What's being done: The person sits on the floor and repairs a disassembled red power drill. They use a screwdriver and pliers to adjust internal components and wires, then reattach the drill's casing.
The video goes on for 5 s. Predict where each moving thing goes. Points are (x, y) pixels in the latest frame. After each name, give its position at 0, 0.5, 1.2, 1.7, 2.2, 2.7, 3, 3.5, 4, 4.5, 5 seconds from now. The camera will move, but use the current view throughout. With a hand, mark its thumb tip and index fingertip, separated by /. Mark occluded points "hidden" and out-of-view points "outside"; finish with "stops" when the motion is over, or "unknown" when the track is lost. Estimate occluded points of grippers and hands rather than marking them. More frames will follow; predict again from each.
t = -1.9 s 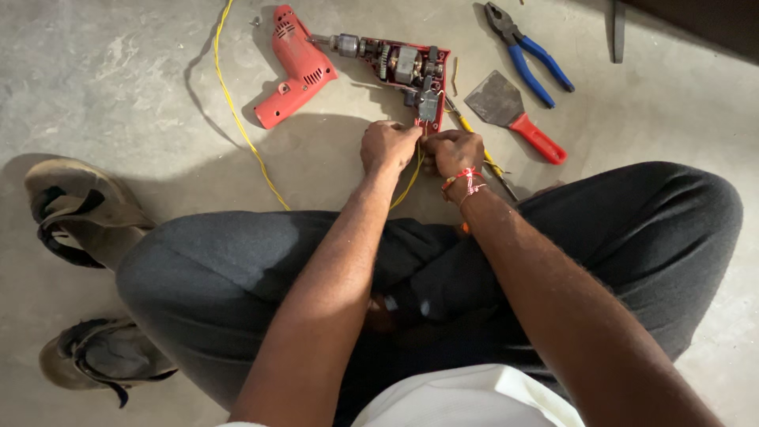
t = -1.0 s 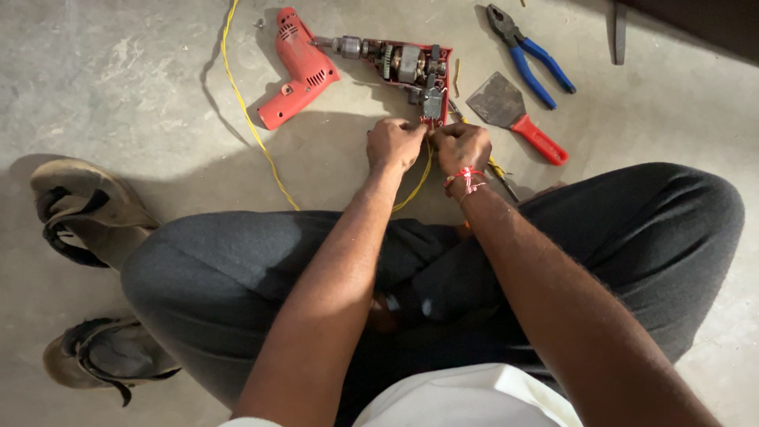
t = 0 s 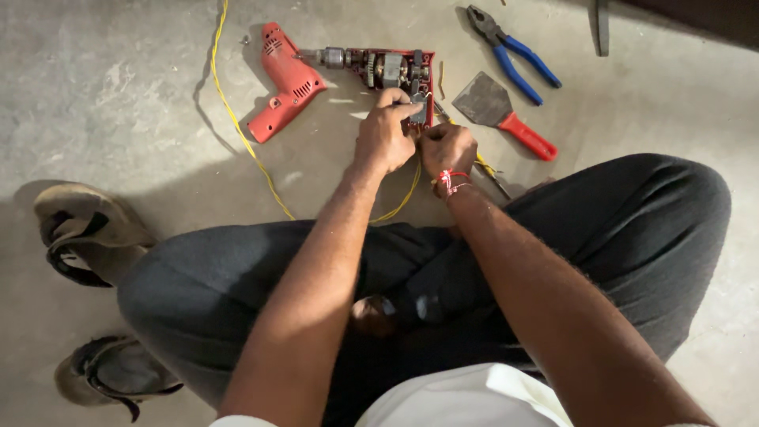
red-handled scraper: (505, 119) (505, 119) (505, 119) (505, 119) (505, 119) (505, 119) (505, 119) (505, 119) (505, 119) (504, 122) (454, 66)
open drill body with exposed motor: (397, 72) (397, 70) (395, 71) (391, 71) (395, 71) (395, 72) (397, 72) (397, 72) (400, 69) (389, 75) (383, 68)
left hand: (411, 134)/(419, 107) (412, 126)/(417, 103) (404, 126)/(418, 105) (418, 131)/(414, 101) (404, 130)/(416, 102) (403, 143)/(417, 106) (416, 144)/(422, 102) (414, 151)/(422, 106) (416, 141)/(421, 107) (421, 115)/(410, 105) (404, 122)/(408, 103)
right hand: (422, 134)/(427, 132) (421, 133)/(428, 131) (422, 132)/(428, 126) (424, 131)/(434, 125) (423, 128)/(432, 121) (431, 124)/(449, 125) (437, 121)/(446, 121) (453, 115)/(461, 113) (450, 127)/(452, 123) (514, 135)/(526, 112) (489, 55)/(468, 51)

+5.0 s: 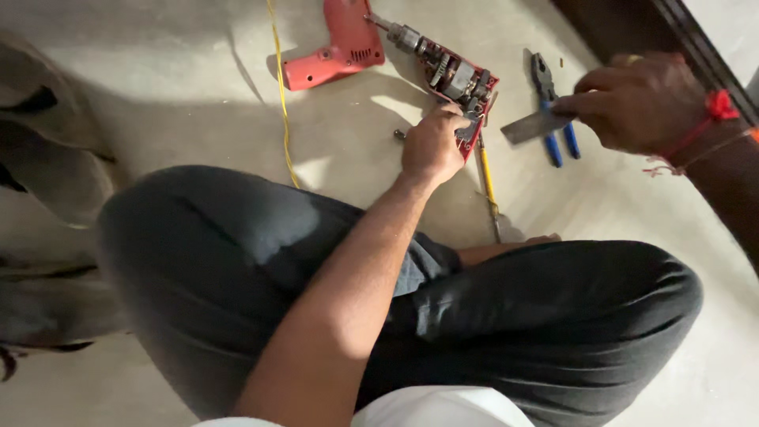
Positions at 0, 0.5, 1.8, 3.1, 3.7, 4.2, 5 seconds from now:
red-handled scraper: (562, 115) (515, 95) (507, 95) (541, 129) (516, 115) (514, 111) (508, 108)
right hand: (574, 117)/(556, 104) (541, 104)/(510, 96) (536, 107)/(520, 95) (551, 134)/(525, 124) (535, 122)/(502, 114) (536, 115)/(507, 112) (536, 117)/(514, 111)

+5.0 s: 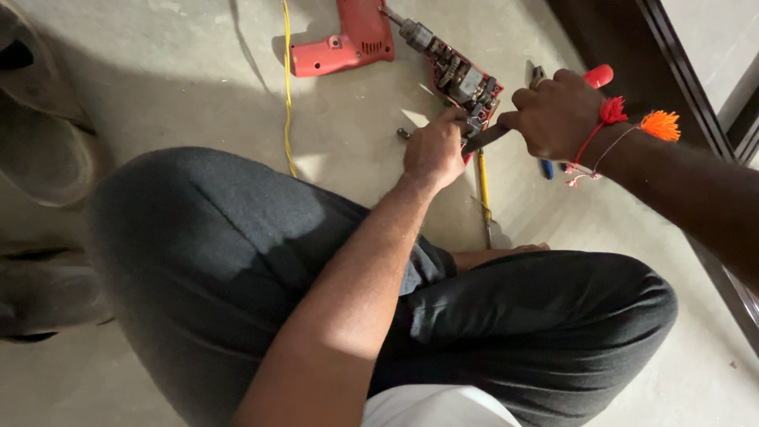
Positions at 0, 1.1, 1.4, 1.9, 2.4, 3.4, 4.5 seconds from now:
red-handled scraper: (512, 121) (508, 135) (511, 142) (501, 175) (539, 159) (542, 164) (577, 155)
yellow screwdriver: (484, 185) (484, 185) (484, 185) (484, 185) (484, 185) (484, 185) (602, 113)
right hand: (532, 133)/(510, 125) (532, 150)/(518, 132) (520, 167)/(519, 152) (491, 165)/(480, 174) (529, 165)/(503, 153) (520, 160)/(523, 159) (602, 118)/(613, 103)

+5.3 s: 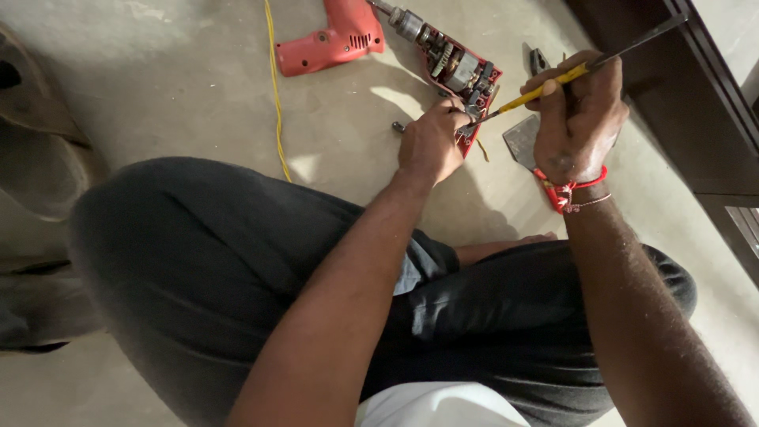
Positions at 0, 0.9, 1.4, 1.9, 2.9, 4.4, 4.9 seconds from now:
yellow screwdriver: (562, 79) (547, 92) (538, 92) (545, 86) (546, 82) (549, 77) (537, 75)
right hand: (563, 81)/(567, 66) (540, 92)/(541, 86) (529, 91)/(532, 80) (539, 93)/(541, 75) (530, 90)/(544, 75) (528, 83)/(540, 75) (514, 85)/(530, 79)

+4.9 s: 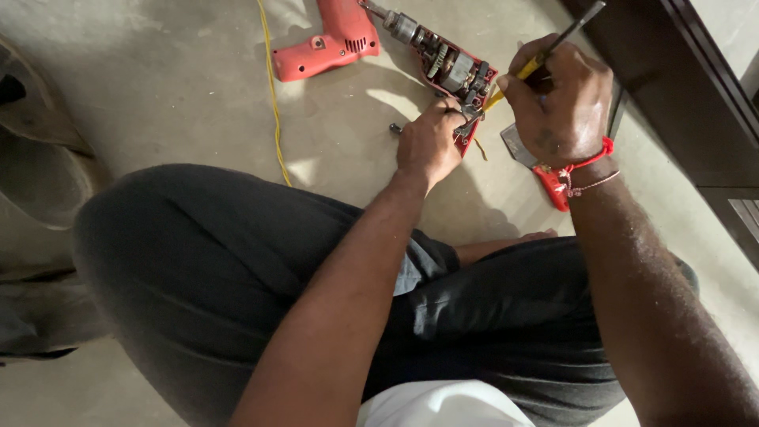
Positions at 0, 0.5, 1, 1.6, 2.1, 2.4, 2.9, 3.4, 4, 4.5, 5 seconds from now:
yellow screwdriver: (529, 69) (531, 69) (534, 66) (538, 65) (525, 78) (580, 69) (534, 196) stops
yellow twisted wire: (276, 115) (276, 115) (276, 115) (276, 115) (276, 115) (276, 115) (276, 115) (288, 101) (299, 101) (302, 97) (293, 96)
open drill body with exposed motor: (459, 71) (458, 71) (460, 71) (461, 72) (459, 71) (460, 72) (469, 73) (482, 71) stops
left hand: (454, 136)/(468, 120) (452, 133)/(468, 117) (453, 135)/(466, 121) (457, 135)/(467, 119) (453, 135)/(463, 123) (448, 137)/(465, 120) (468, 129)/(456, 100) (457, 139)/(459, 129) (469, 124)/(471, 120) (495, 140)/(481, 149) (488, 162)/(479, 161)
right hand: (507, 80)/(523, 74) (501, 81)/(533, 74) (507, 77)/(534, 71) (511, 78)/(534, 68) (502, 89)/(508, 87) (554, 70)/(567, 48) (475, 142)/(471, 117) (485, 137)/(481, 117) (491, 138)/(492, 129) (513, 144)/(515, 135) (501, 163)/(505, 157)

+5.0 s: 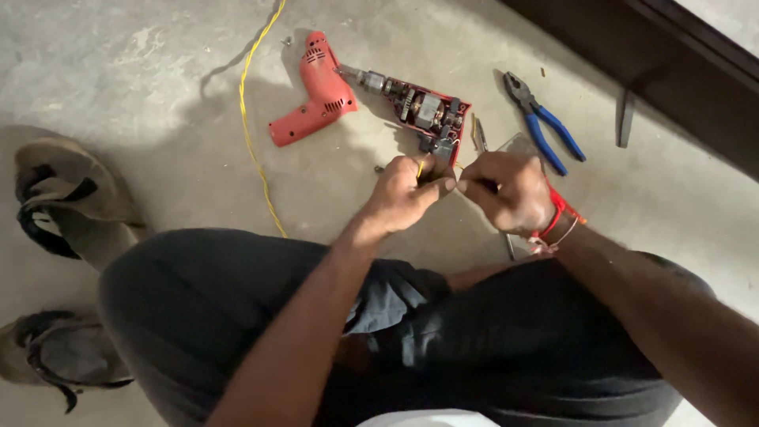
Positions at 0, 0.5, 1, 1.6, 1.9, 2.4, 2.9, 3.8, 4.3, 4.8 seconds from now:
yellow twisted wire: (254, 160) (246, 162) (241, 168) (253, 166) (246, 167) (244, 168) (243, 176) (246, 177) (241, 177) (256, 171)
left hand: (451, 186)/(446, 185) (448, 171)/(441, 187) (441, 164)/(436, 165) (447, 160)/(445, 160) (445, 165)/(442, 161) (454, 168)/(453, 166) (433, 159)/(435, 153) (441, 172)/(438, 164) (432, 171)/(434, 183) (438, 147)/(435, 150)
right hand: (463, 185)/(468, 178) (461, 180)/(458, 171) (462, 163)/(463, 179) (462, 163)/(465, 168) (467, 158)/(467, 160) (459, 152)/(456, 148) (460, 155)/(466, 153) (458, 163)/(464, 162) (454, 171)/(453, 166) (473, 142)/(460, 140)

